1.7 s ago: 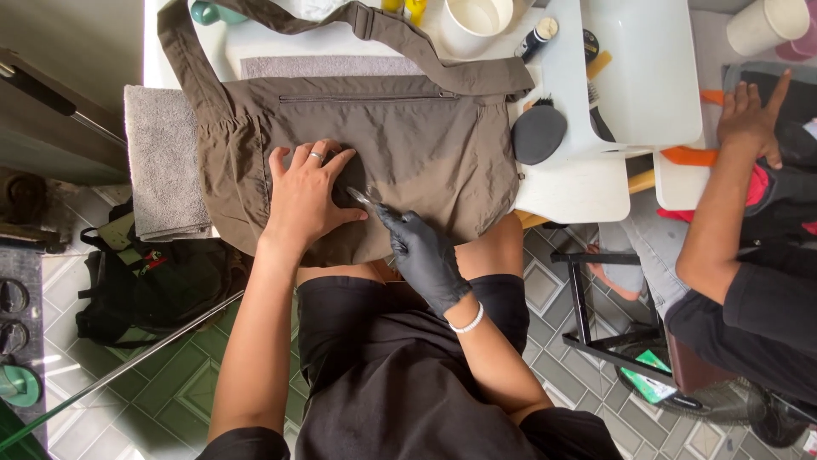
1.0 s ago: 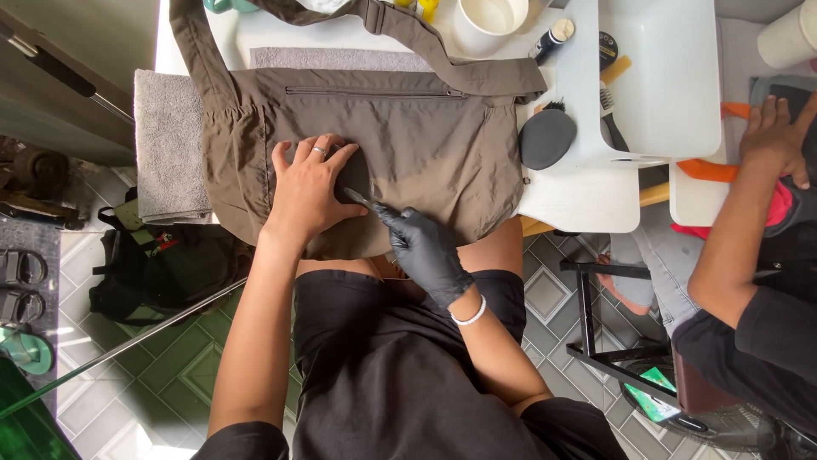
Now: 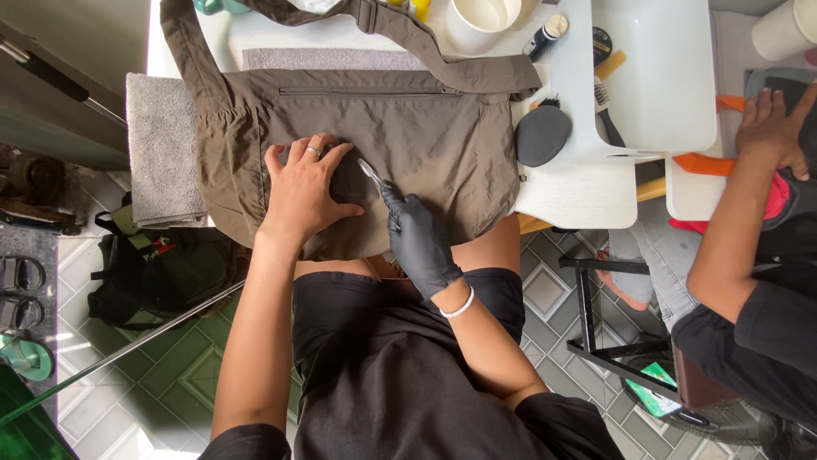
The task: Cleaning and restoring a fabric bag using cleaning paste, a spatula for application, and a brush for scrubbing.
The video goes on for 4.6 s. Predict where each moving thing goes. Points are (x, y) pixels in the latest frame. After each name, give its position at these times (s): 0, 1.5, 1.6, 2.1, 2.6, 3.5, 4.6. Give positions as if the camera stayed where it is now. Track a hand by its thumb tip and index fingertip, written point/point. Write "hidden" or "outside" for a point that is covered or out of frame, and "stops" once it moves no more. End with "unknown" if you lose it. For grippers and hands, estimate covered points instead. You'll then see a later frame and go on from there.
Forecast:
clear-handled toothbrush: (377, 179) (386, 182) (381, 177) (366, 203) (361, 204) (375, 210) (302, 168)
left hand: (355, 215)/(345, 151) (357, 213)/(347, 148) (352, 213)/(340, 143) (238, 170)/(233, 139) (237, 172)/(233, 139) (238, 171)/(233, 144) (295, 217)/(245, 170)
right hand: (397, 213)/(383, 187) (405, 220)/(392, 188) (400, 214)/(389, 183) (385, 239)/(370, 208) (382, 238)/(367, 205) (401, 241)/(387, 212) (341, 174)/(311, 163)

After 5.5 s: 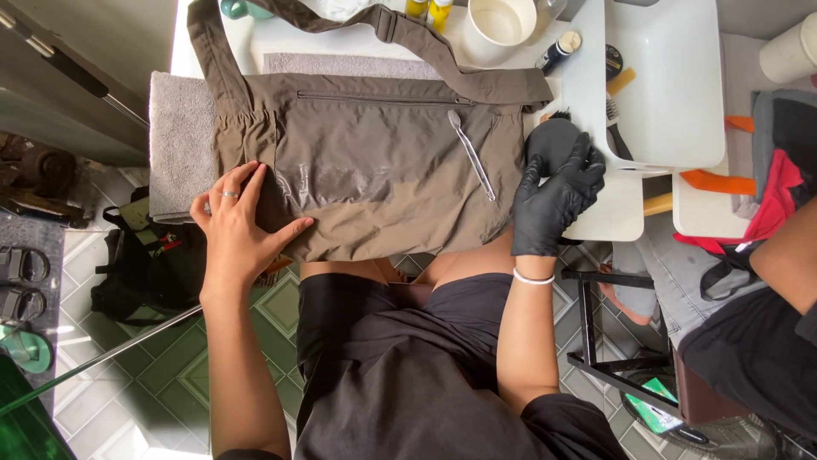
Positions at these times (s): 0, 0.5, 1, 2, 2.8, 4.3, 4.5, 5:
round black sponge pad: (554, 144) (501, 143) (299, 179) (375, 171) (383, 197) (312, 168) (287, 177) (329, 156)
left hand: (313, 224)/(265, 169) (309, 227)/(265, 162) (300, 231)/(263, 159) (296, 228)/(264, 157) (297, 229)/(264, 158) (317, 230)/(263, 140) (310, 232)/(266, 144) (314, 235)/(266, 147)
right hand: (536, 162)/(584, 136) (488, 148)/(492, 125) (307, 202)/(291, 192) (380, 182)/(354, 175) (369, 223)/(364, 202) (317, 170)/(304, 141) (288, 183)/(277, 154) (318, 166)/(330, 131)

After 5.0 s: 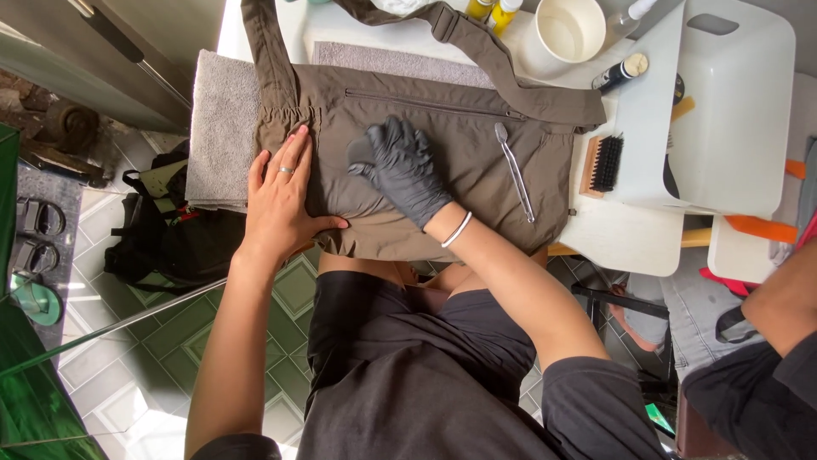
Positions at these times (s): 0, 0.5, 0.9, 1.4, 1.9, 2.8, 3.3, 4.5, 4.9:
clear-handled toothbrush: (516, 172) (516, 172) (516, 172) (516, 172) (516, 172) (516, 172) (516, 172) (520, 162) (559, 117)
round black sponge pad: (369, 155) (368, 173) (446, 134) (420, 166) (449, 176) (470, 193) (619, 240) (629, 240) (629, 240)
left hand: (347, 235)/(309, 141) (346, 233)/(310, 138) (350, 238)/(309, 142) (401, 232)/(380, 151) (427, 233)/(414, 150) (428, 238)/(429, 147) (463, 239)/(452, 158) (466, 225)/(455, 163) (461, 226)/(455, 164)
right hand: (356, 163)/(373, 129) (347, 179)/(377, 144) (421, 136)/(463, 101) (409, 174)/(432, 137) (422, 177)/(458, 149) (454, 199)/(479, 170) (632, 232)/(652, 231) (521, 187)/(527, 165) (559, 155)/(568, 122)

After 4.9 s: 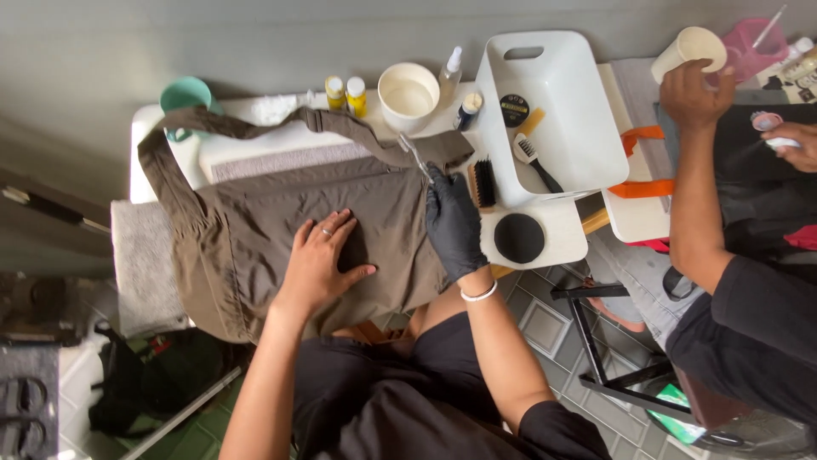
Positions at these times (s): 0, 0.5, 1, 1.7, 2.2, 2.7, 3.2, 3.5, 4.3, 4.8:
clear-handled toothbrush: (419, 161) (409, 97) (417, 96) (388, 249) (383, 270) (393, 268) (390, 251) (394, 262) (400, 259) (398, 244)
left hand: (374, 275)/(353, 224) (373, 273)/(352, 224) (377, 277)/(352, 225) (366, 290)/(357, 218) (365, 290)/(358, 217) (378, 284)/(376, 223) stops
right hand: (433, 190)/(429, 162) (410, 93)/(423, 86) (428, 105)/(420, 99) (399, 260)/(391, 243) (407, 288)/(395, 271) (414, 283)/(405, 264) (411, 273)/(402, 251) (414, 282)/(404, 260) (418, 281)/(407, 261) (415, 271)/(407, 246)

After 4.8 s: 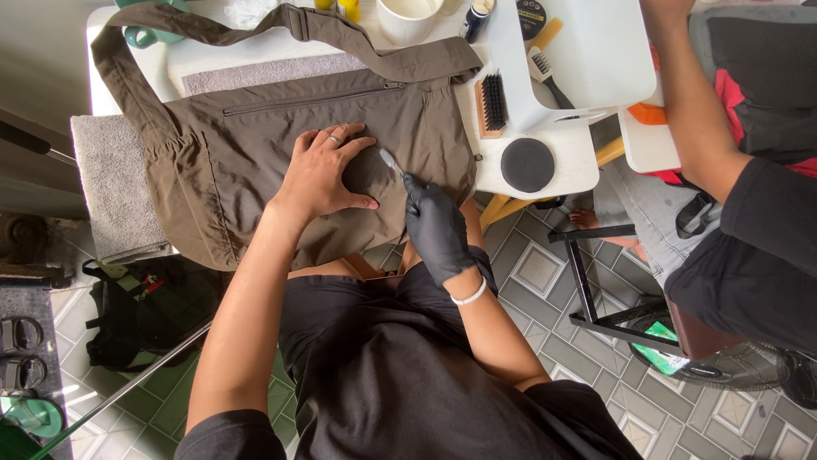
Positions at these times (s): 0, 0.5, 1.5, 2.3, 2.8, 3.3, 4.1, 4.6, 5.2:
clear-handled toothbrush: (398, 169) (407, 157) (401, 165) (405, 197) (404, 198) (398, 199) (410, 164) (411, 156) (412, 165)
left hand: (373, 211)/(371, 144) (374, 212)/(371, 144) (388, 205)/(376, 136) (391, 204)/(377, 136) (387, 209)/(376, 135) (384, 213)/(376, 135) (402, 213)/(401, 130) (408, 199)/(393, 126) (406, 203)/(394, 126)
right hand: (416, 200)/(408, 174) (418, 183)/(414, 169) (414, 193)/(408, 170) (416, 213)/(415, 213) (418, 233)/(424, 217) (420, 232)/(409, 198) (426, 195)/(416, 164) (419, 198)/(431, 169) (424, 197)/(418, 168)

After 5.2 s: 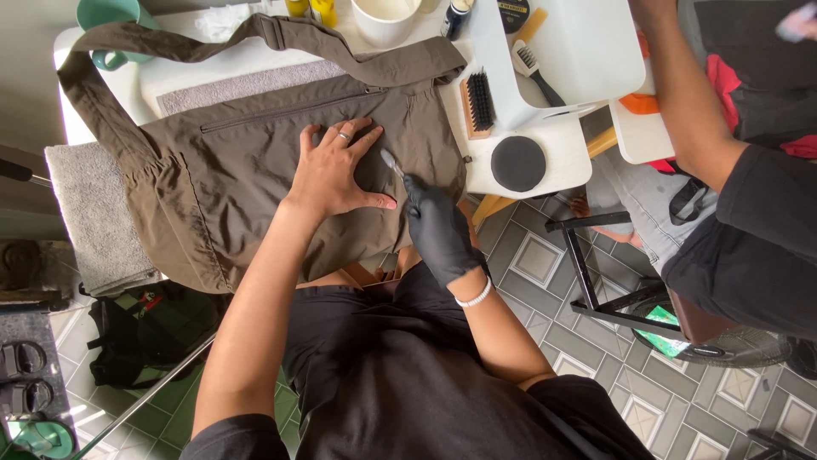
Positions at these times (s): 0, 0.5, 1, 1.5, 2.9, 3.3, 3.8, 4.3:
clear-handled toothbrush: (398, 170) (432, 87) outside outside (408, 185) (416, 189) (408, 182) (405, 163)
right hand: (413, 202)/(405, 173) (444, 118)/(439, 90) (411, 16)/(405, 25) (412, 1)/(396, 14) (418, 207)/(429, 182) (430, 221)/(424, 196) (420, 209)/(417, 182) (417, 199)/(411, 167)

